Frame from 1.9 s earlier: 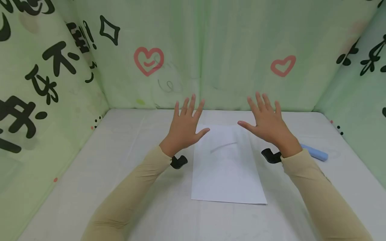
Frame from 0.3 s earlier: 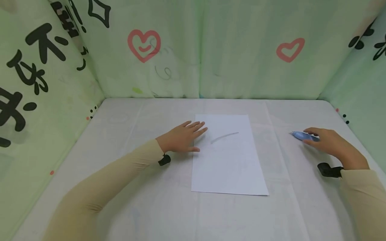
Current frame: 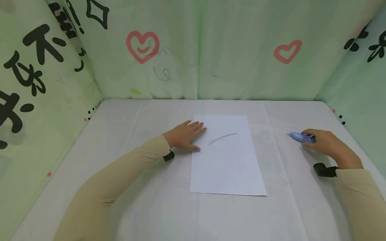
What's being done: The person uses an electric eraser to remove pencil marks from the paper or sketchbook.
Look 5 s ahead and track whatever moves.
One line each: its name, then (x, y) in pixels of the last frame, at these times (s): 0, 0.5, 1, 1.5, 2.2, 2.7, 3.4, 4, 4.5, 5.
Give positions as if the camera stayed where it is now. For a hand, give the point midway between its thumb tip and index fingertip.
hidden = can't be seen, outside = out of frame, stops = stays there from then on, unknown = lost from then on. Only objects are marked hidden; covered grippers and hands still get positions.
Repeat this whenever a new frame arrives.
blue electric eraser: (303, 138) (302, 137) (277, 126) (256, 128) (250, 128) (250, 128) (248, 128) (247, 130) stops
right hand: (306, 139) (305, 138) (281, 128) (260, 128) (255, 129) stops

